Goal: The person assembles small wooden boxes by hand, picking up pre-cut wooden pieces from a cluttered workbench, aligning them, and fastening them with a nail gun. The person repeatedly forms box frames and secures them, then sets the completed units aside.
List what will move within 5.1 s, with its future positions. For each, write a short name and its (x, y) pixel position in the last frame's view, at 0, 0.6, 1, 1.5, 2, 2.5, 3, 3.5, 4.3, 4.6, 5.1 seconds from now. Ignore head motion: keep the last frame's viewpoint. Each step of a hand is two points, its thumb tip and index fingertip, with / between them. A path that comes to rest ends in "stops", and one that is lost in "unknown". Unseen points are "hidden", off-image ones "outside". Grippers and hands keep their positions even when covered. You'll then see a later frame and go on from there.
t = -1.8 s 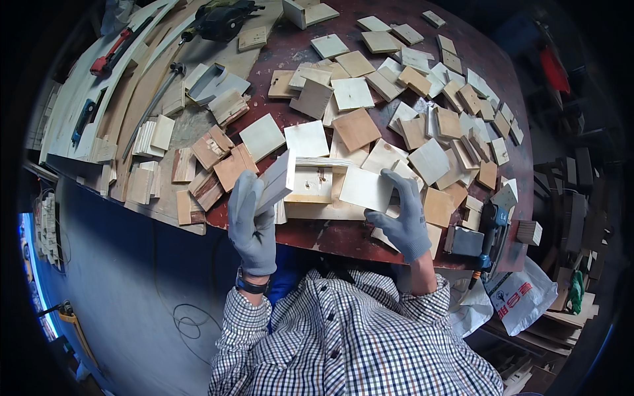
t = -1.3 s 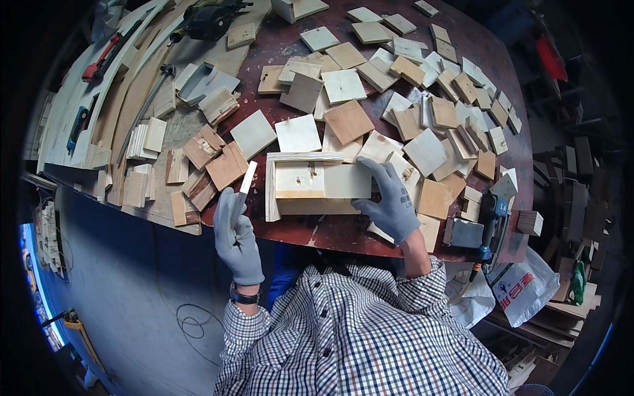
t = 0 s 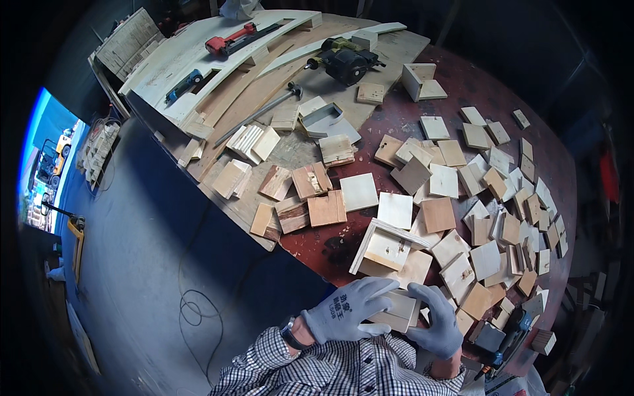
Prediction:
pinkish plywood square: (393, 311) (346, 269) (324, 254) (298, 161) (274, 143) hidden hidden hidden hidden hidden hidden
pale wooden square with knot: (412, 305) (361, 266) (333, 250) (303, 156) (277, 136) (272, 144) stops
small stack of plywood squares: (228, 180) (228, 180) (228, 180) (228, 180) (228, 180) (231, 174) (215, 176) (348, 239) (394, 250) (390, 238) (385, 246)
left hand: (386, 331)/(391, 303) (362, 288)/(337, 237) (349, 267)/(326, 222) (304, 176)/(283, 139) (279, 156)/(265, 127) (243, 188)/(215, 164) (229, 185)/(221, 170) (351, 256)/(335, 197) (375, 258)/(387, 219) (368, 246)/(385, 209) (359, 257)/(383, 220)
right hand: (401, 330)/(412, 286) (434, 303)/(458, 277) (414, 296)/(432, 279) (414, 295)/(427, 279) (416, 295)/(426, 280) (416, 295)/(426, 279) (414, 293)/(424, 279) (412, 290)/(424, 277) (410, 290)/(421, 279) (410, 291)/(420, 280) (396, 289)/(416, 274)

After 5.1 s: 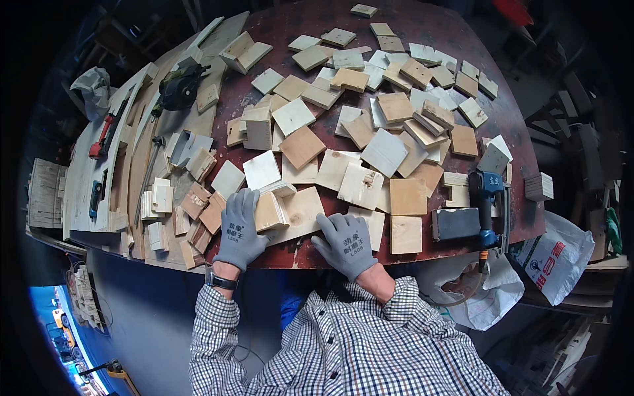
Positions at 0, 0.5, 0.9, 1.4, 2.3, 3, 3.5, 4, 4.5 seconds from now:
left hand: (268, 233)/(256, 191) (276, 245)/(256, 197) (271, 244)/(258, 198) (262, 243)/(259, 197) (257, 245)/(256, 197) (252, 242)/(252, 197) stops
right hand: (316, 239)/(321, 214) (296, 233)/(292, 220) (293, 238)/(296, 219) (293, 234)/(292, 218) (290, 236)/(288, 214) (284, 234)/(284, 217) (283, 234)/(282, 216) (281, 234)/(284, 219) (333, 210)/(316, 175)

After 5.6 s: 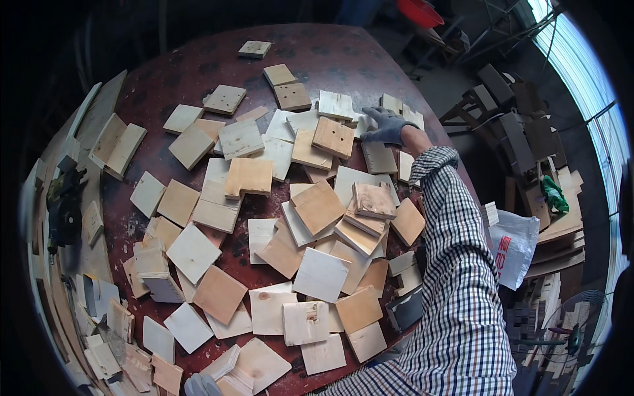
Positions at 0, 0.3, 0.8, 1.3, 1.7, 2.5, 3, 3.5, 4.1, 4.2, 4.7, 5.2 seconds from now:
small stack of plywood squares: (232, 386) (232, 386) (229, 367) (222, 369) (190, 369) (187, 395) (193, 386) outside outside (323, 384) (331, 353) (330, 347)
white square with brown patch: (365, 127) (360, 124) (426, 163) outside outside (227, 383) (224, 380) (223, 384) (223, 391) (223, 391) (222, 378) (214, 395)
left hand: outside/(206, 376) outside/(204, 371) (227, 387)/(199, 358) (233, 380)/(197, 359) (207, 389)/(180, 358) outside/(179, 388) outside/(187, 382) outside/(173, 395) outside outside (229, 388)/(202, 372) outside
right hand: (365, 137)/(366, 110) (367, 130)/(373, 116) (433, 151)/(426, 133) outside/(308, 383) (289, 384)/(274, 369) (249, 385)/(239, 350) (251, 382)/(236, 350) (251, 386)/(237, 349) outside/(288, 390) outside/(307, 371) (319, 370)/(336, 329) (326, 363)/(320, 342)

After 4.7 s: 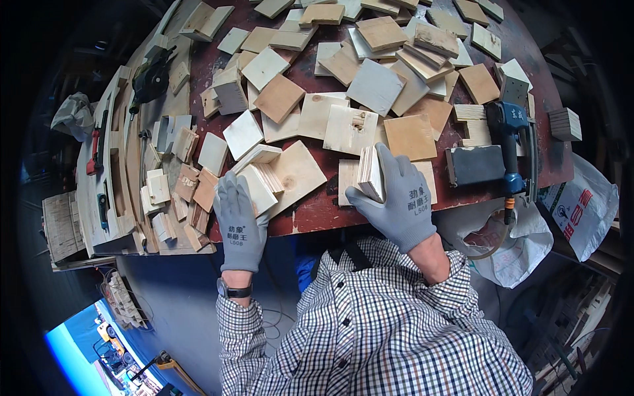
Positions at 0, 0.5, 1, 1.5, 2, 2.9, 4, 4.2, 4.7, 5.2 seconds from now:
small stack of plywood squares: (371, 174) (368, 173) (340, 205) (310, 134) (414, 21) (425, 7) (499, 35) (477, 33) (470, 23) (470, 23)
white square with brown patch: (256, 190) (235, 192) (309, 235) (415, 81) (444, 22) (441, 17) (495, 39) (475, 37) hidden hidden
left hand: (261, 210)/(238, 176) (247, 218)/(221, 192) (292, 239)/(298, 227) (276, 209)/(247, 187) (278, 198)/(257, 178) (276, 208)/(249, 180) (268, 209)/(245, 181) stops
right hand: (353, 195)/(383, 146) (362, 183)/(367, 169) (325, 247)/(322, 201) (428, 78)/(432, 67) (447, 4)/(453, 14) (465, 13)/(469, 15) (494, 28)/(505, 31) (475, 23)/(483, 26) (496, 14)/(490, 9) (466, 34)/(476, 32)

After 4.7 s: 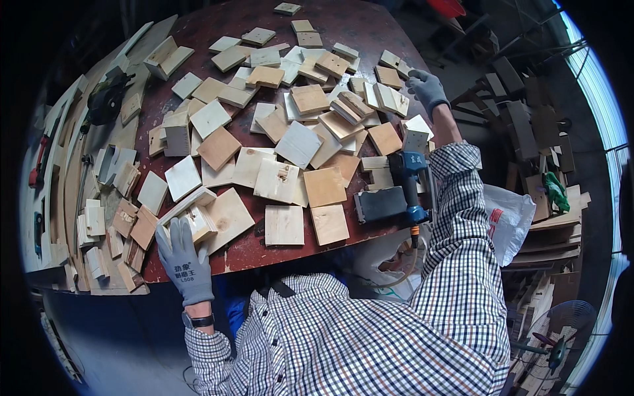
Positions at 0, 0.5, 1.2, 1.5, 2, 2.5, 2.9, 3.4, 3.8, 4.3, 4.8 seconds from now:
plain pale wooden square: hidden (384, 93) (398, 62) (350, 94) (225, 270) (149, 265) (128, 271) (99, 264) (99, 265) (98, 259) (96, 254)
left hand: (199, 250)/(182, 220) (201, 248)/(182, 219) (203, 251)/(184, 222) (204, 250)/(183, 221) (222, 303)/(179, 247) (146, 282)/(139, 266) (124, 281)/(127, 273) (99, 271)/(108, 270) (109, 274)/(109, 274) (109, 266)/(88, 269) (105, 257)/(88, 258)
right hand: (409, 78)/(406, 74) (381, 97)/(390, 94) (429, 68)/(390, 61) (386, 108)/(339, 97) (251, 282)/(222, 243) (294, 236)/(293, 194) (321, 222)/(316, 195) (322, 231)/(319, 208) (240, 251)/(238, 212) (224, 246)/(223, 205) (225, 246)/(223, 202)

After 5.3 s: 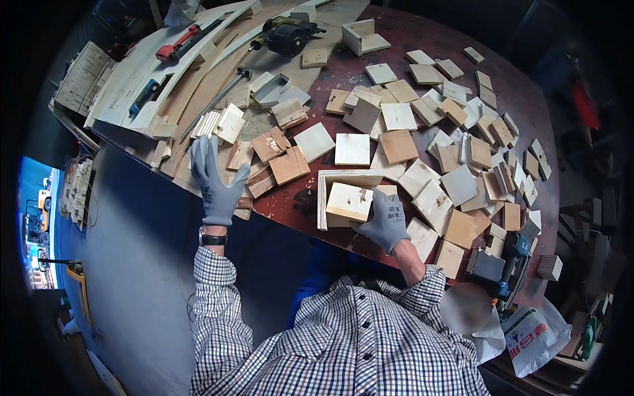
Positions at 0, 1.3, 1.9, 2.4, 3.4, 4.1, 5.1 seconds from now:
stack of knotty squares with yellow edge: (350, 202) (241, 222) (236, 172) (214, 182) (229, 167) hidden hidden
reddish streaked wooden piece: (239, 155) (239, 155) (239, 155) (239, 155) (239, 155) (245, 139) (262, 148)
left hand: (249, 166)/(215, 139) (255, 235)/(220, 211) (247, 186)/(218, 165) (227, 194)/(198, 178) (240, 177)/(216, 154) (252, 144)/(238, 140) (261, 152)/(258, 148)
right hand: (355, 225)/(369, 197) (389, 267)/(398, 229) (401, 266)/(402, 240) (403, 262)/(401, 238) (404, 260)/(402, 239) (408, 272)/(409, 250) (396, 270)/(398, 246)

